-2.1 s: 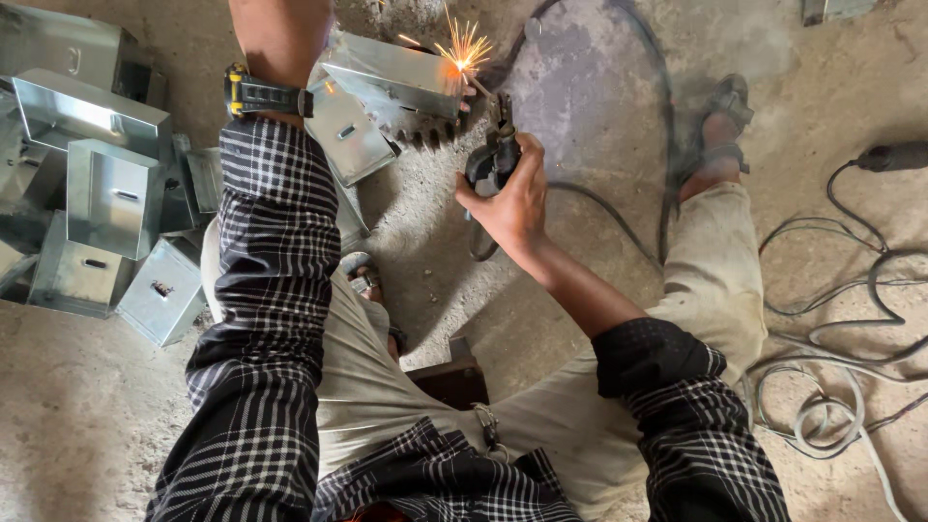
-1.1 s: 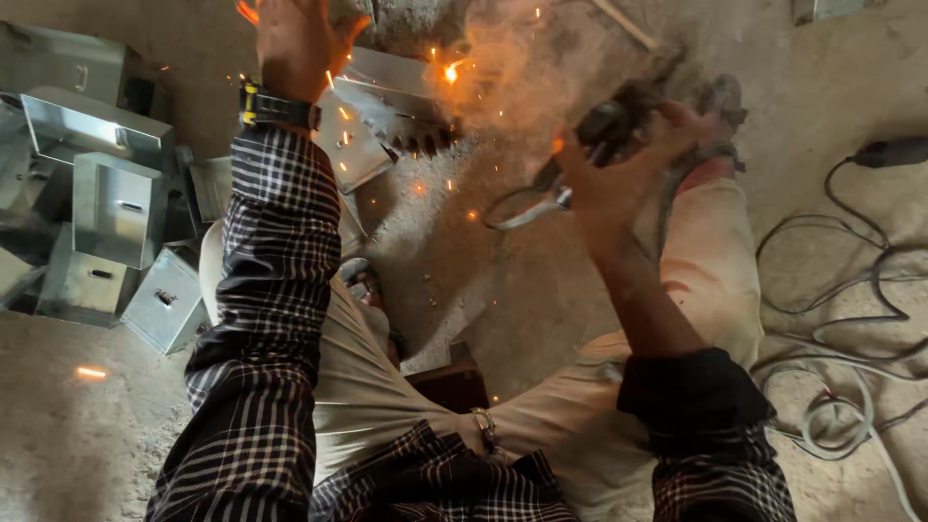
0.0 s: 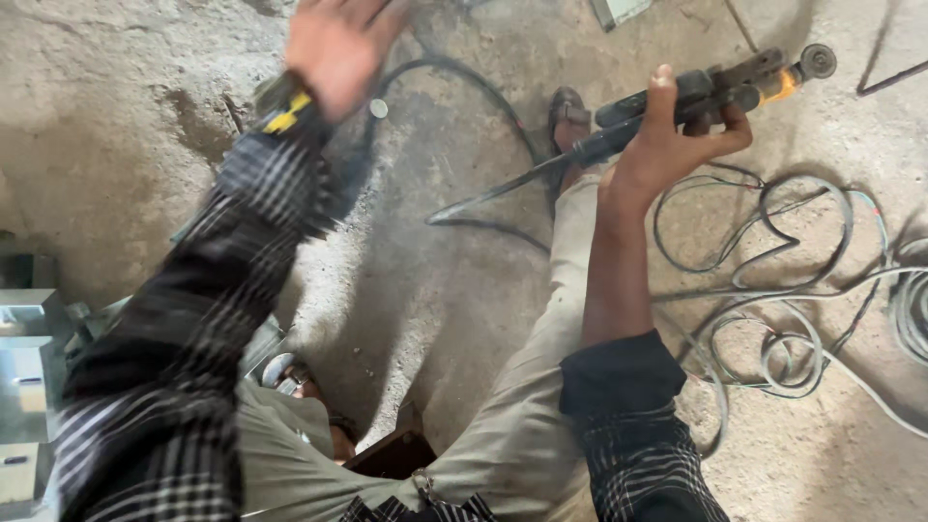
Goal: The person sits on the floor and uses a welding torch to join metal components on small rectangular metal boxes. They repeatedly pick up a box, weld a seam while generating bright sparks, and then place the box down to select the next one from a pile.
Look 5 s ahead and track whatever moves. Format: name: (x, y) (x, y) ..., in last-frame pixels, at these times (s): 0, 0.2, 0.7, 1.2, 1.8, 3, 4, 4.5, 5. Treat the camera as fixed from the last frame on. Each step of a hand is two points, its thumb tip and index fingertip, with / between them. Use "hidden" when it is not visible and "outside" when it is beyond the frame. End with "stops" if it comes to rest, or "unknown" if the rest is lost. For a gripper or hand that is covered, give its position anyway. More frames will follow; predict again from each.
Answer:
black welding electrode holder: (682, 101) (665, 97) (522, 96) (415, 121) (354, 178) (336, 177) (341, 192) (340, 165) (329, 188)
rectangular metal box: hidden hidden outside outside (76, 182) (191, 159) stops
left hand: (383, 41)/(404, 7) (247, 137)/(234, 132) (225, 370)/(223, 361) (123, 476)/(79, 500) (74, 161)/(76, 154) outside outside (132, 145)/(107, 149) (101, 143)/(97, 167)
right hand: (666, 78)/(728, 97) (657, 76)/(719, 89) (525, 54)/(537, 74) (397, 109)/(421, 92) (337, 206)/(366, 143) (316, 204)/(341, 156) (328, 208)/(340, 203) (316, 183)/(352, 146) (303, 219)/(341, 165)

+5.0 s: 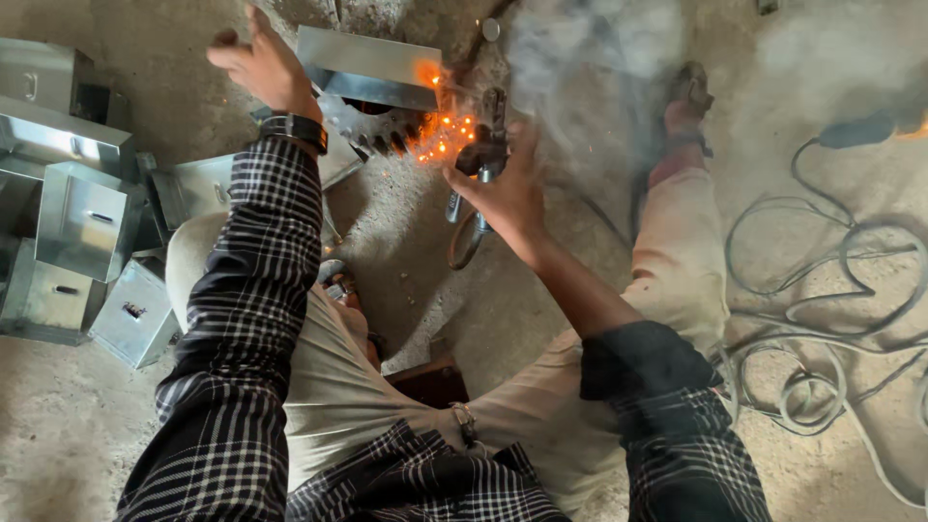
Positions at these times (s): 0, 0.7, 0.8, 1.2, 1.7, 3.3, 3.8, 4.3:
black welding electrode holder: (486, 148) (488, 146) (492, 152) (505, 139) (502, 143) (481, 154) (483, 153) (487, 147)
left hand: (252, 10)/(234, 32) (233, 0)/(218, 15) outside/(222, 14) (277, 14)/(261, 25) (356, 55)/(346, 55) unknown
right hand: (447, 170)/(509, 129) (452, 164)/(507, 128) (459, 162)/(505, 128) (466, 150)/(524, 127) (465, 152)/(523, 125) (439, 167)/(495, 142) (443, 169)/(493, 140) (460, 151)/(490, 136)

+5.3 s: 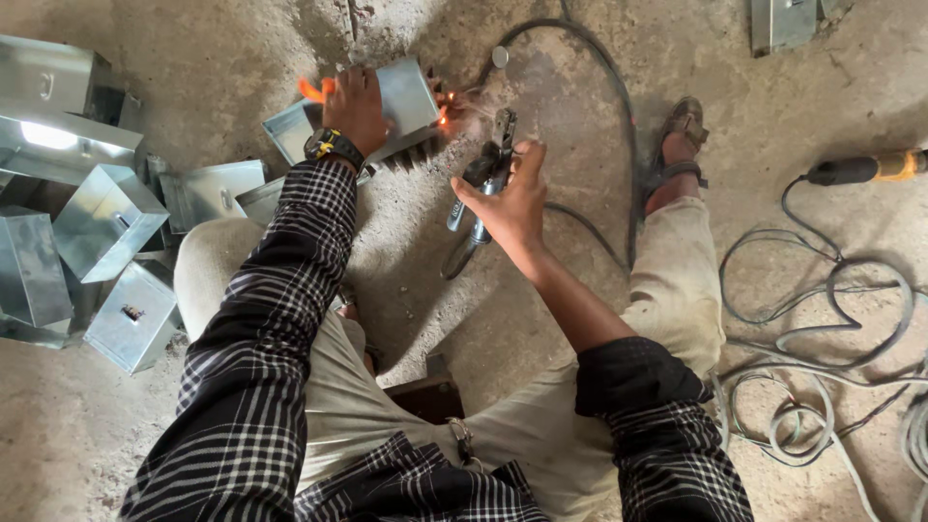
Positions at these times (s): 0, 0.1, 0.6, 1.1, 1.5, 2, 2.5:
left hand: (382, 112)/(368, 72) (366, 104)/(365, 89) (396, 110)/(394, 105) (373, 50)/(368, 53) outside/(319, 5) (327, 1)/(314, 2) (349, 76)/(346, 88)

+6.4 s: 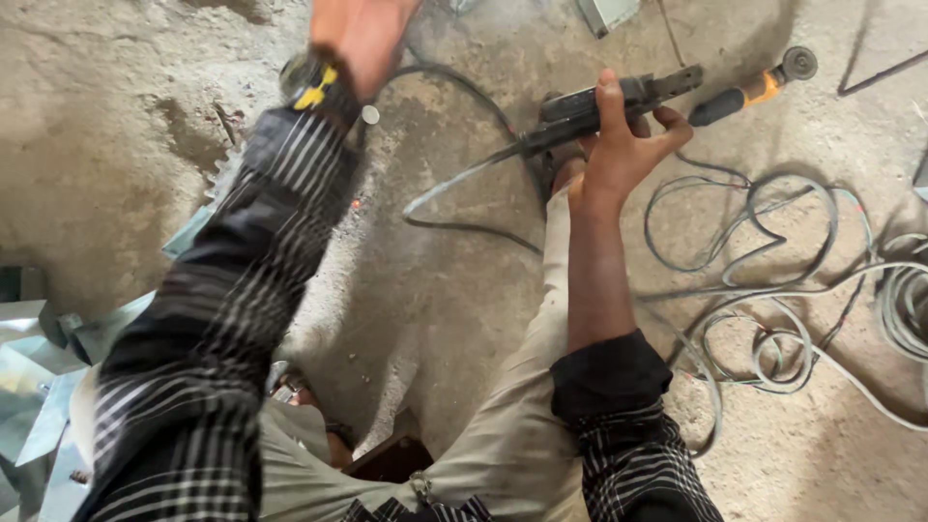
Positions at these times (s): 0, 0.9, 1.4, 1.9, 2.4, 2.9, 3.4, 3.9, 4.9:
black welding electrode holder: (616, 104) (400, 143) (412, 159) (360, 230) (350, 228) (342, 220) (338, 220) (335, 225) (350, 219)
rectangular metal box: (32, 405) (32, 405) (70, 440) (134, 208) (237, 170) (195, 193) (195, 193) (195, 193) (221, 188)
right hand: (606, 84)/(656, 103) (388, 124)/(416, 110) (397, 160)/(434, 127) (338, 247)/(374, 193) (321, 250)/(364, 201) (314, 246)/(354, 196) (312, 245)/(348, 199) (308, 247)/(338, 207) (318, 237)/(356, 198)

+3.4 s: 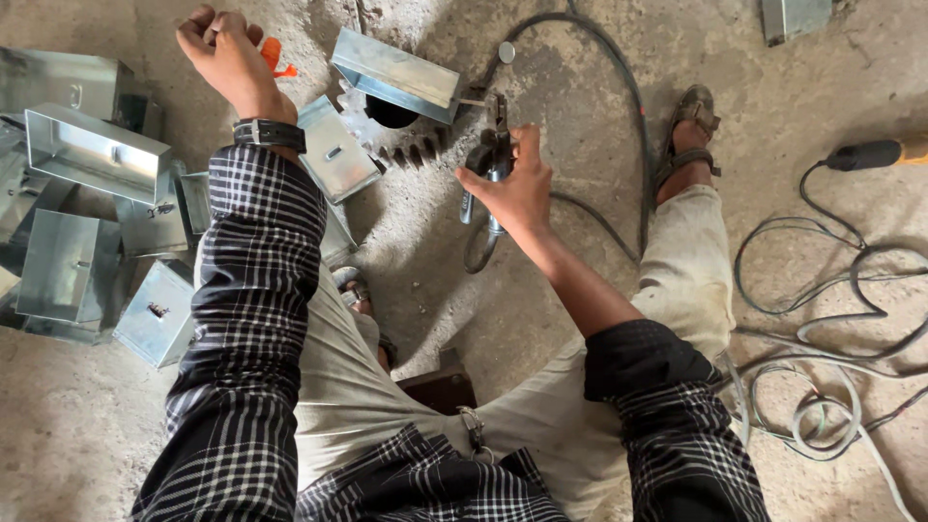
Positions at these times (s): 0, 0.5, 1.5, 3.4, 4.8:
left hand: (229, 21)/(210, 11) (231, 11)/(216, 7) (390, 48)/(377, 31) (390, 57)/outside (388, 88)/(386, 71)

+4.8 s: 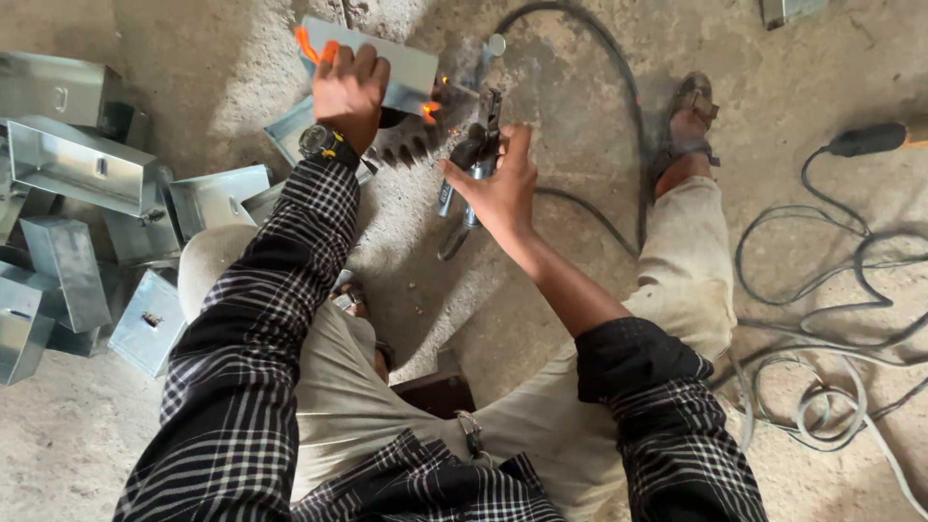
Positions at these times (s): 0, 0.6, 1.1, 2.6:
left hand: (378, 91)/(375, 75) (330, 3)/(325, 2) outside/(309, 2) (319, 28)/(281, 43)
right hand: (442, 159)/(496, 136) (437, 167)/(486, 142) stops

